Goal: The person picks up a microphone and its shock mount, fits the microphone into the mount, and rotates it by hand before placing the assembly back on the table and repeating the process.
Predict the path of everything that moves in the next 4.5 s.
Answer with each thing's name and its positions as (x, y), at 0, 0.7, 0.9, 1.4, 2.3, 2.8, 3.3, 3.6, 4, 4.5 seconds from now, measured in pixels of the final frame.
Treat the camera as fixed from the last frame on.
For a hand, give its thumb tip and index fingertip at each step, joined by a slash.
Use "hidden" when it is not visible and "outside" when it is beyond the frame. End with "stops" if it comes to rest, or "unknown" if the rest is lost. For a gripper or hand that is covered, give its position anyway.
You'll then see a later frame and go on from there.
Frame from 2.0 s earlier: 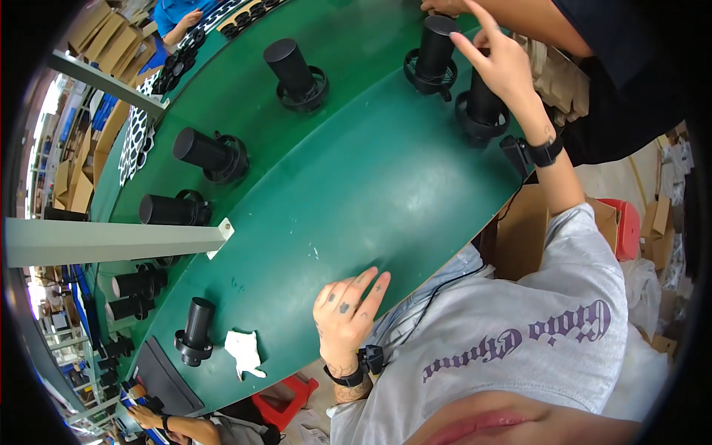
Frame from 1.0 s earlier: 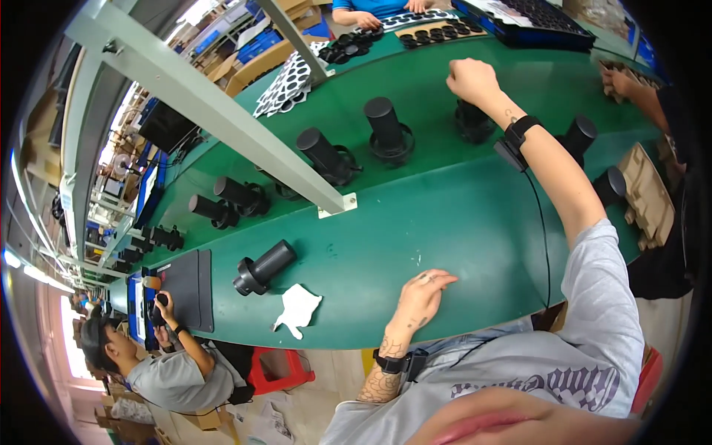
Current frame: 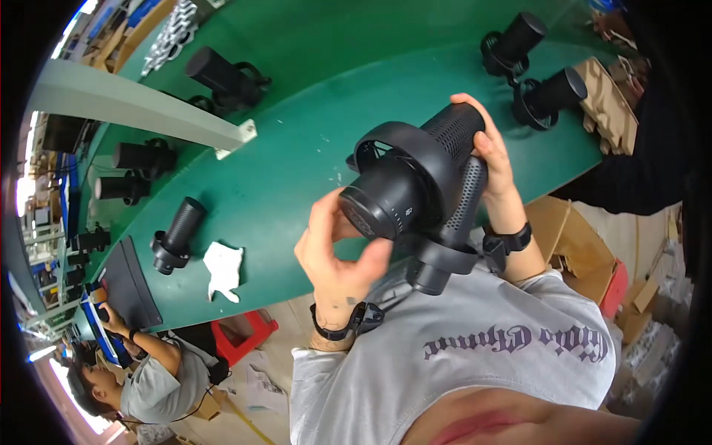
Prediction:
black microphone with shock mount: (451, 231) (473, 253) (479, 253) (495, 251) (459, 215) (446, 200) (447, 198) (437, 189) (399, 163) (388, 160)
black microphone with shock mount: (412, 169) (442, 198) (444, 195) (449, 194) (421, 113) (409, 92) (405, 89) (478, 71) (517, 59) (508, 73)
left hand: (396, 235)/(338, 178) (432, 258)/(412, 215) (427, 260)/(425, 224) (435, 263)/(466, 258) (430, 252)/(409, 215) (457, 248)/(444, 208) (439, 262)/(464, 229) (419, 249)/(447, 238) (408, 237)/(433, 218) (408, 219)/(424, 228)
right hand: (478, 129)/(450, 95) (487, 153)/(432, 123) (488, 147)/(429, 122) (489, 137)/(427, 120) (479, 111)/(448, 107) (483, 104)/(457, 89) (486, 100)/(461, 84) (510, 72)/(527, 47) (532, 54)/(548, 30) (434, 195)/(435, 159)

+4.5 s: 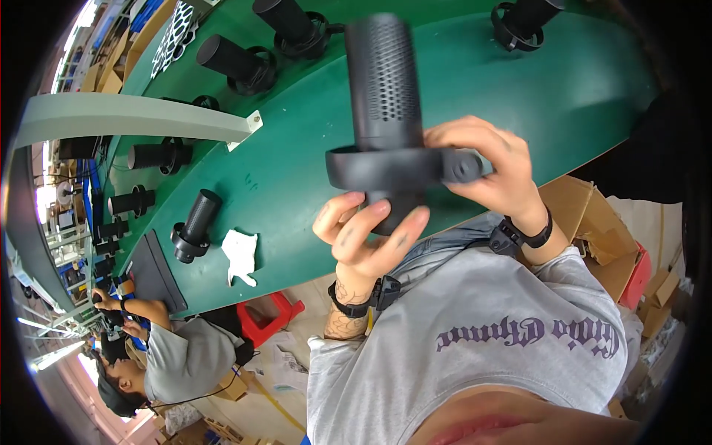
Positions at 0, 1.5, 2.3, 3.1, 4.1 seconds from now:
black microphone with shock mount: (388, 139) (384, 146) (429, 166) (452, 176) (451, 161)
left hand: (413, 201)/(423, 214) (412, 186)/(374, 152) (429, 215)/(375, 167) (456, 233)/(496, 240) (468, 227)/(483, 233)
right hand: (438, 177)/(435, 138) (467, 208)/(426, 187) (467, 87)/(443, 93) (455, 73)/(435, 83) (462, 70)/(437, 76)

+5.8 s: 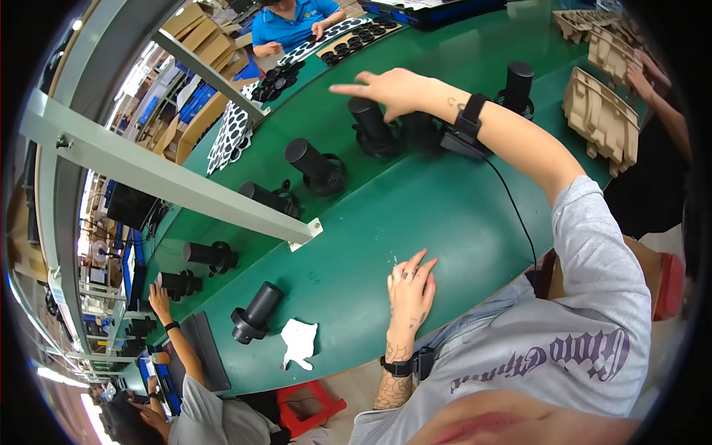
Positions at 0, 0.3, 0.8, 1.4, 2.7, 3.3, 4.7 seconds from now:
black microphone with shock mount: (421, 131) (419, 149) (487, 143) (552, 267) (555, 266) (554, 273) (568, 271)
black microphone with shock mount: (374, 127) (380, 133) (447, 61) (504, 225) (507, 231) (506, 239) (516, 241)
left hand: (432, 276)/(435, 260) (429, 273)/(433, 258) (430, 273)/(430, 258) (507, 289)/(464, 244) (507, 296)/(531, 288) (517, 308)/(523, 313) (529, 308)/(538, 307)
right hand: (389, 110)/(339, 83) (376, 135)/(345, 121) (509, 68)/(503, 29) (527, 196)/(485, 171) (525, 187)/(472, 177) (527, 193)/(465, 185) (538, 199)/(480, 179)

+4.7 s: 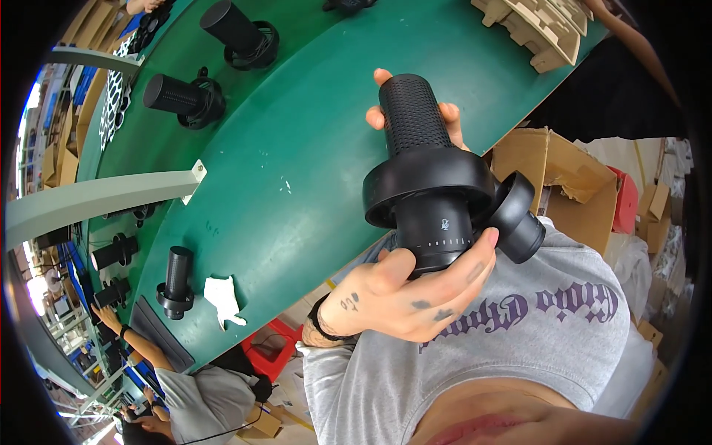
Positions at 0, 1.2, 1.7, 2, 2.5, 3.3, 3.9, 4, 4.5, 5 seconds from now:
black microphone with shock mount: (350, 4) (350, 4) (350, 4) (350, 4) (350, 4) (350, 4) (350, 4) (350, 4) outside outside
black microphone with shock mount: (510, 215) (499, 171) (466, 222) (467, 232) (465, 240) (520, 130) (421, 70) (389, 80) (282, 108) (284, 133)
black microphone with shock mount: (425, 172) (425, 146) (299, 149) (296, 146) (307, 152) (405, 48) (507, 27) stops
left hand: (450, 265)/(464, 260) (384, 269)/(406, 198) (351, 197)/(287, 173) (346, 198)/(275, 173) (347, 194)/(280, 177) (418, 77)/(391, 86) (401, 119)/(371, 63) (377, 121)/(358, 77) (240, 161)/(263, 119) (266, 207)/(247, 149)
right hand: (465, 105)/(371, 78) (493, 118)/(395, 2) (413, 206)/(356, 166) (395, 205)/(345, 168) (398, 216)/(356, 190) (518, 72)/(507, 57) outside outside outside (435, 30)/(432, 11)

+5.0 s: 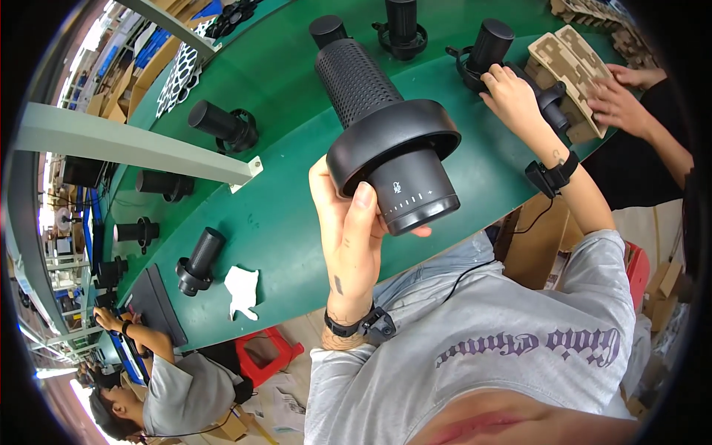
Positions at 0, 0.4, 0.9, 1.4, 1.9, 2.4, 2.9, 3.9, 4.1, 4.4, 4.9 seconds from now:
black microphone with shock mount: (388, 136) (400, 144) (403, 160) (431, 166) (413, 169) (423, 173) (420, 175) (446, 171) (482, 160) (550, 111) (550, 103)
left hand: (366, 183)/(347, 143) (397, 198)/(357, 146) (341, 240)/(397, 160) (380, 196)/(469, 196) (345, 217)/(467, 231) (359, 226)/(478, 239) (362, 249)/(471, 254) (396, 246)/(487, 243) (411, 219)/(430, 206) (352, 205)/(355, 192) (354, 202)/(353, 190)
right hand: (487, 94)/(487, 78) (470, 139)/(452, 96) (471, 61)/(424, 42) (418, 56)/(397, 86) (439, 72)/(384, 76) (443, 59)/(383, 51) (437, 48)/(372, 54) (417, 36)/(422, 86) (497, 64)/(515, 85) (557, 84)/(564, 82) outside

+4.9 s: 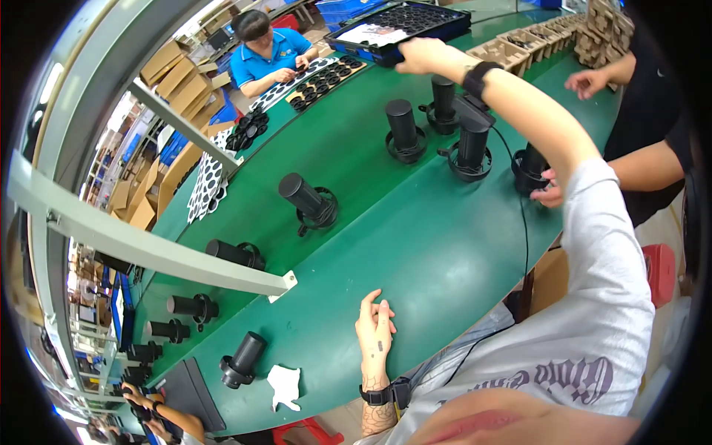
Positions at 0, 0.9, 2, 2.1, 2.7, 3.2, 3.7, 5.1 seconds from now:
black microphone with shock mount: (443, 106) (448, 120) (438, 252) (444, 241) (438, 219) (441, 215) (444, 214) (436, 212)
black microphone with shock mount: (404, 130) (401, 142) (340, 248) (345, 240) (341, 230) (362, 223) (376, 226) (344, 155)
left hand: (383, 301)/(381, 291) (387, 309)/(379, 297) (388, 286)/(314, 276) (389, 287)/(322, 276) (378, 279)/(307, 267) (383, 281)/(382, 261) (411, 296)/(431, 288) (424, 306)/(354, 263)
right hand: (402, 68)/(413, 56) (430, 115)/(386, 107) (409, 174)/(350, 164) (411, 148)/(356, 158) (384, 144)/(355, 172) (383, 152)/(347, 175) (386, 153)/(349, 176) (401, 108)/(372, 139)

